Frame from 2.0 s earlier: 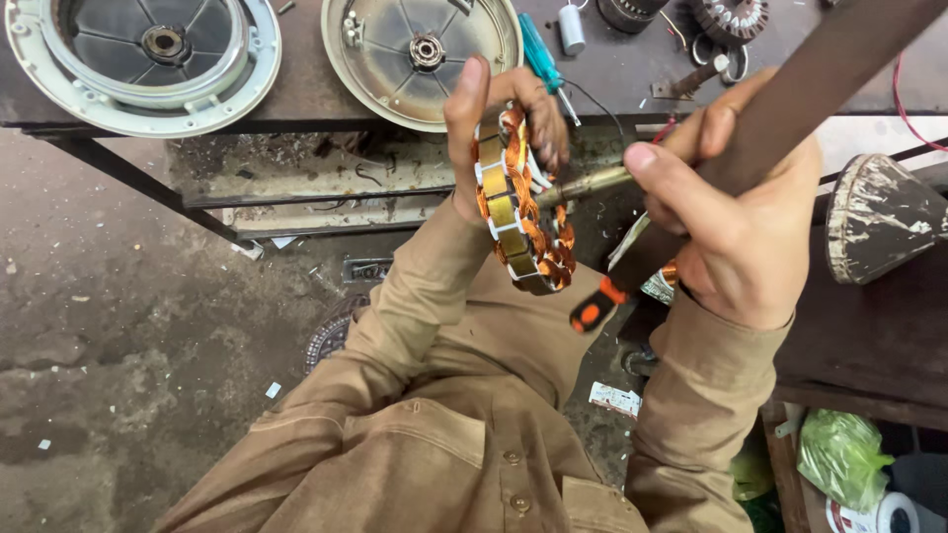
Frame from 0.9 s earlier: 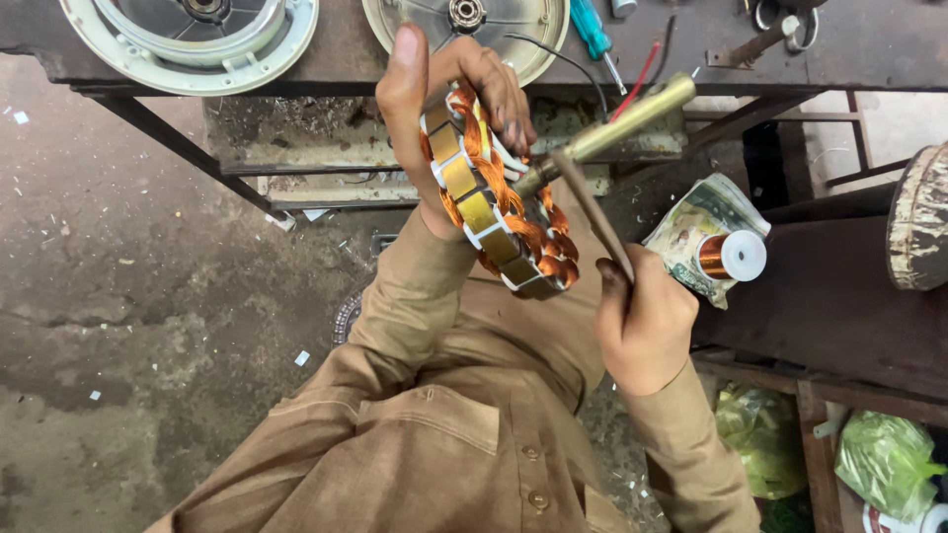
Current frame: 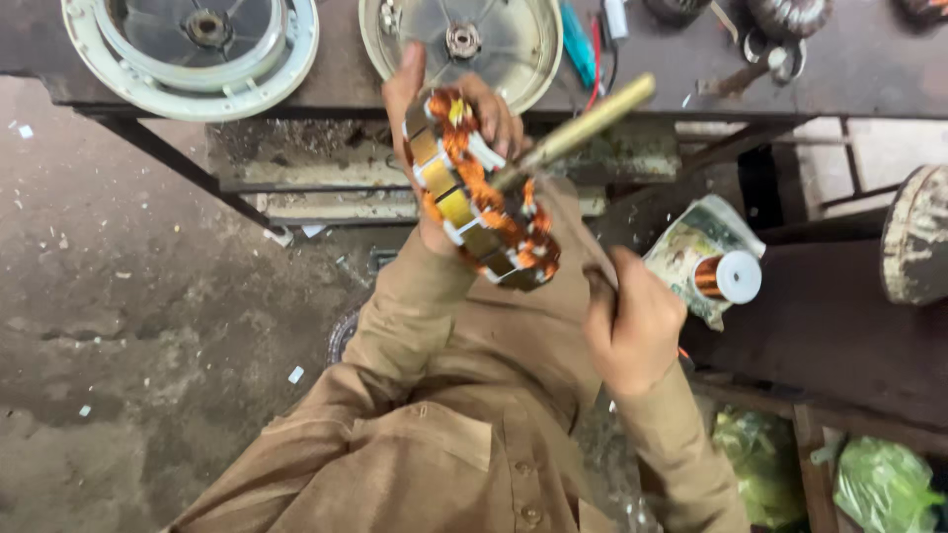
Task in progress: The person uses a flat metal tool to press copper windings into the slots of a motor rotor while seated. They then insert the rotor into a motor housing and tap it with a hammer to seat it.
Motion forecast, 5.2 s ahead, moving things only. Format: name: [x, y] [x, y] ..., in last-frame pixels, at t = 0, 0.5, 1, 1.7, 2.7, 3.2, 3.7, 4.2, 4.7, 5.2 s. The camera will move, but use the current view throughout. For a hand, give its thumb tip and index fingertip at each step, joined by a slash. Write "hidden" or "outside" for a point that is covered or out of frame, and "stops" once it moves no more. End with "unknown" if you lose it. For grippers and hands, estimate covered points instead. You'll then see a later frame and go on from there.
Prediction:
copper-wound motor rotor with shaft: [484, 188] [486, 205] [497, 203] [501, 199] [501, 188] [497, 184] [490, 185] [439, 203] [424, 209] [435, 215]
flat metal file with orange-black handle: [595, 259] [588, 234] [611, 291] [601, 259] [580, 201] [575, 202] [566, 206] [545, 209] [535, 222] [564, 259]
left hand: [396, 64]/[472, 126] [394, 79]/[471, 142] [424, 82]/[483, 127] [421, 91]/[476, 82] [411, 77]/[480, 111] [428, 95]/[477, 114] [424, 98]/[456, 106] [309, 83]/[395, 143] [264, 96]/[374, 139] [294, 97]/[391, 139]
right hand: [611, 291]/[620, 268] [606, 308]/[622, 281] [611, 293]/[619, 264] [619, 285]/[624, 268] [607, 267]/[607, 251] [600, 265]/[604, 251] [592, 268]/[600, 258] [565, 268]/[569, 252] [565, 273]/[567, 261] [562, 274]/[560, 260]

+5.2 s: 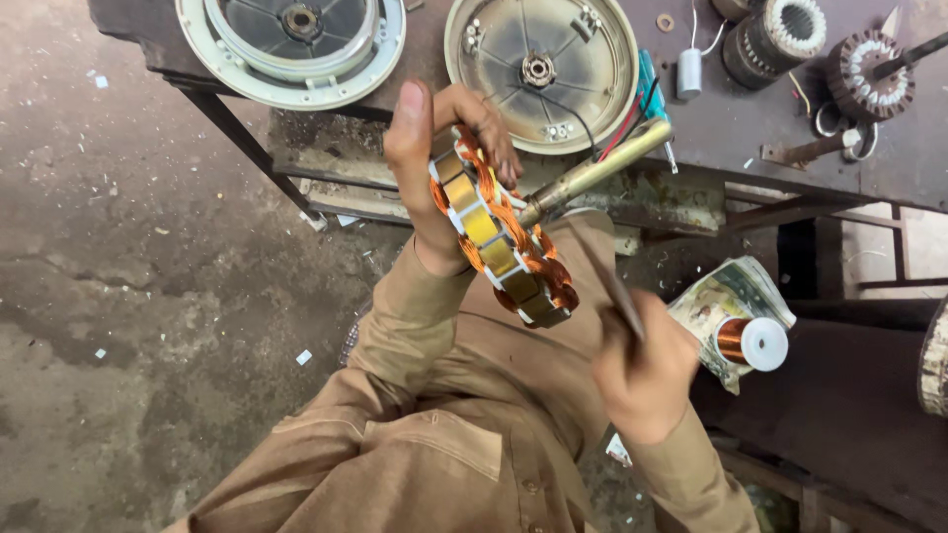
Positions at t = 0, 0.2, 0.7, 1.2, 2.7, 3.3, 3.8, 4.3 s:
copper-wound motor rotor with shaft: [505, 227] [503, 223] [514, 227] [511, 216] [518, 187] [526, 211] [535, 220] [540, 226]
flat metal file with orange-black handle: [615, 290] [621, 310] [620, 288] [598, 240] [589, 200] [612, 231] [606, 246] [635, 280]
left hand: [399, 92]/[476, 146] [396, 89]/[474, 145] [414, 102]/[484, 151] [414, 76]/[488, 139] [425, 82]/[485, 115] [446, 76]/[504, 143] [462, 94]/[514, 148] [472, 108]/[516, 153]
right hand: [610, 305]/[611, 291] [622, 309]/[625, 294] [629, 306]/[630, 290] [622, 302]/[622, 284] [610, 274]/[614, 269] [627, 297]/[632, 284] [634, 323]/[635, 309] [639, 322]/[643, 309]

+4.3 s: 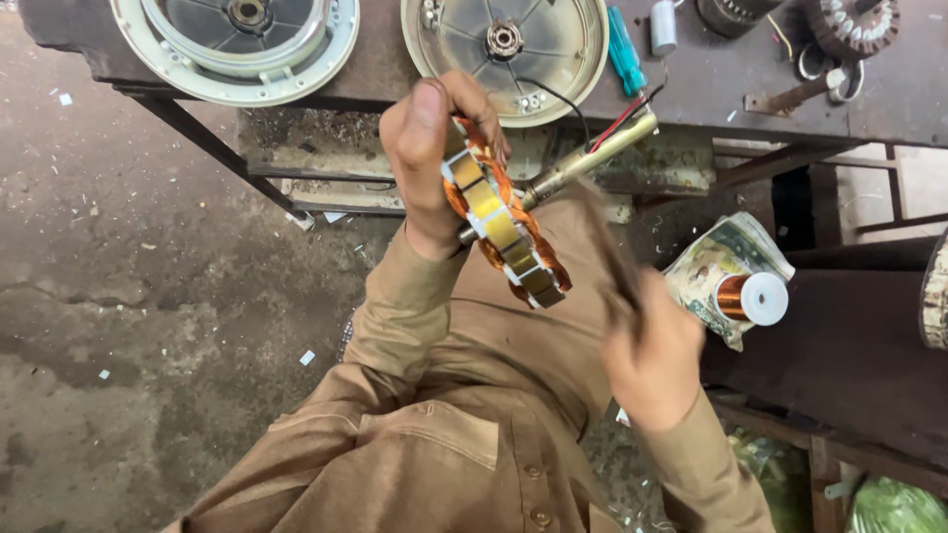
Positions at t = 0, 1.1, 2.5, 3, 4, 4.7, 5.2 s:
copper-wound motor rotor with shaft: [507, 213] [500, 209] [502, 228] [497, 231] [496, 217] stops
flat metal file with orange-black handle: [615, 259] [592, 245] [579, 258] [628, 304] [570, 228] [573, 233] [570, 240]
left hand: [420, 97]/[476, 140] [400, 79]/[471, 143] [452, 187]/[465, 161] [420, 165]/[463, 157] [425, 140]/[463, 145] [410, 122]/[473, 153] [384, 97]/[459, 147]
right hand: [623, 301]/[625, 287] [606, 294]/[608, 280] [610, 304]/[616, 295] [614, 302]/[615, 283] [593, 287]/[597, 280] [599, 285]/[601, 280] [598, 280]/[600, 275]

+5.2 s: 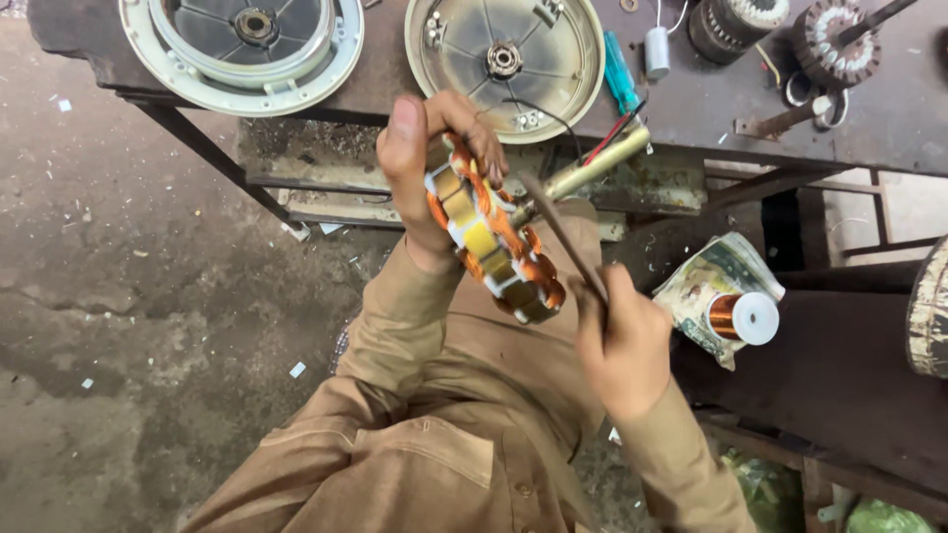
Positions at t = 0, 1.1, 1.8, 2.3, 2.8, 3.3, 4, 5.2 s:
copper-wound motor rotor with shaft: [498, 230] [514, 218] [553, 224] [596, 224] [519, 209] [419, 237] [458, 257] [461, 259]
flat metal file with orange-black handle: [570, 249] [776, 142] [800, 172] [767, 158] [757, 153] [610, 291] [626, 309] [547, 243]
left hand: [394, 104]/[465, 155] [488, 91]/[522, 173] [554, 78]/[594, 171] [566, 113]/[653, 158] [515, 70]/[551, 171] [375, 232]/[390, 164] [448, 259]/[430, 191] [476, 258]/[432, 195]
right hand: [597, 288]/[600, 283] [569, 201]/[697, 167] [647, 186]/[674, 166] [646, 192]/[693, 168] [626, 201]/[665, 170] [602, 330]/[609, 307] [624, 317]/[628, 279] [569, 291]/[575, 280]

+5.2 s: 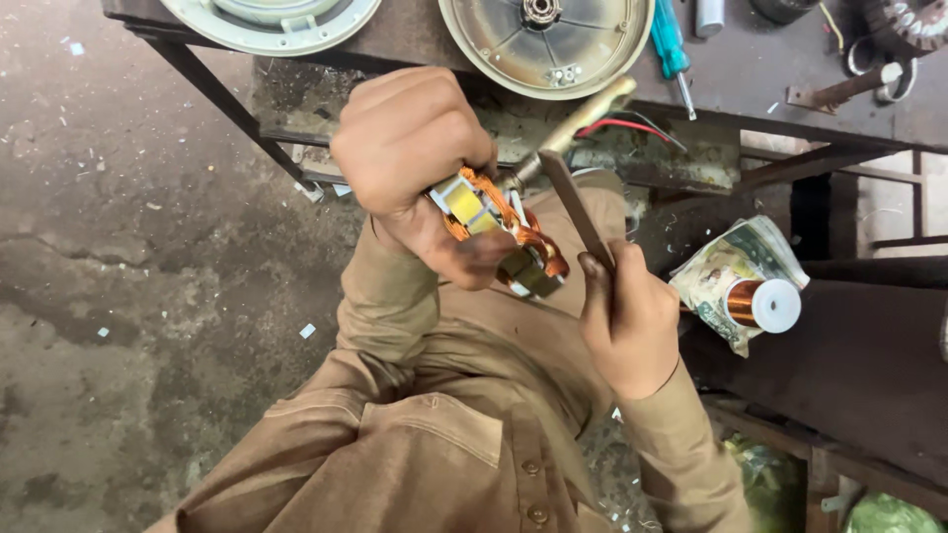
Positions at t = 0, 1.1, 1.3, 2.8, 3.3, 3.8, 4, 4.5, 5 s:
copper-wound motor rotor with shaft: [504, 230] [487, 195] [487, 185] [522, 202] [521, 201] [533, 206] [532, 209] [533, 201] [522, 203]
flat metal file with orange-black handle: [582, 219] [616, 242] [590, 208] [588, 197] [588, 198] [590, 198] [588, 200] [595, 202] [601, 219]
left hand: [523, 230]/[476, 156] [333, 87]/[453, 120] [345, 74]/[460, 127] [411, 121]/[481, 133] [421, 125]/[477, 131] [456, 146]/[480, 132] [451, 150]/[486, 136] [436, 130]/[481, 127] [389, 60]/[495, 139]
right hand: [601, 272]/[609, 260] [624, 269]/[634, 249] [616, 271]/[622, 246] [610, 249]/[626, 246] [612, 256]/[628, 254] [613, 252]/[631, 256] [616, 259]/[628, 252] [612, 252]/[628, 255] [625, 267]/[638, 256]

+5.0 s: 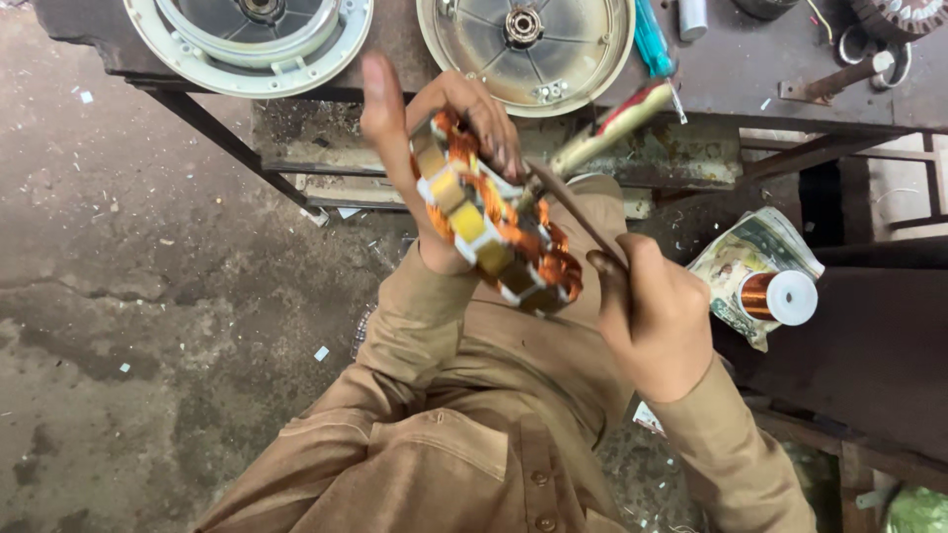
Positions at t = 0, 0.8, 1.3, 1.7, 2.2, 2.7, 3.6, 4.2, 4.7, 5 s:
copper-wound motor rotor with shaft: [499, 213] [494, 198] [492, 207] [505, 219] [518, 229] [527, 236] [551, 249] [550, 255] [531, 229] [533, 237]
flat metal file with orange-black handle: [584, 222] [591, 212] [583, 224] [621, 237] [612, 237] [596, 242] [652, 274] [656, 289] [659, 256] [799, 258]
left hand: [358, 88]/[469, 154] [346, 84]/[461, 147] [353, 91]/[464, 150] [415, 150]/[463, 151] [501, 207]/[490, 165] [540, 242]/[498, 176] [587, 275]/[528, 192] [568, 258]/[525, 193] [517, 188]/[507, 161] [469, 109]/[529, 176]
right hand: [611, 268]/[622, 257] [619, 270]/[630, 263] [610, 278]/[623, 264] [631, 281]/[638, 270] [635, 294]/[648, 292] [624, 299]/[641, 297] [660, 298]/[667, 287] [656, 299]/[664, 283] [629, 289]/[643, 273] [731, 232]/[749, 201]

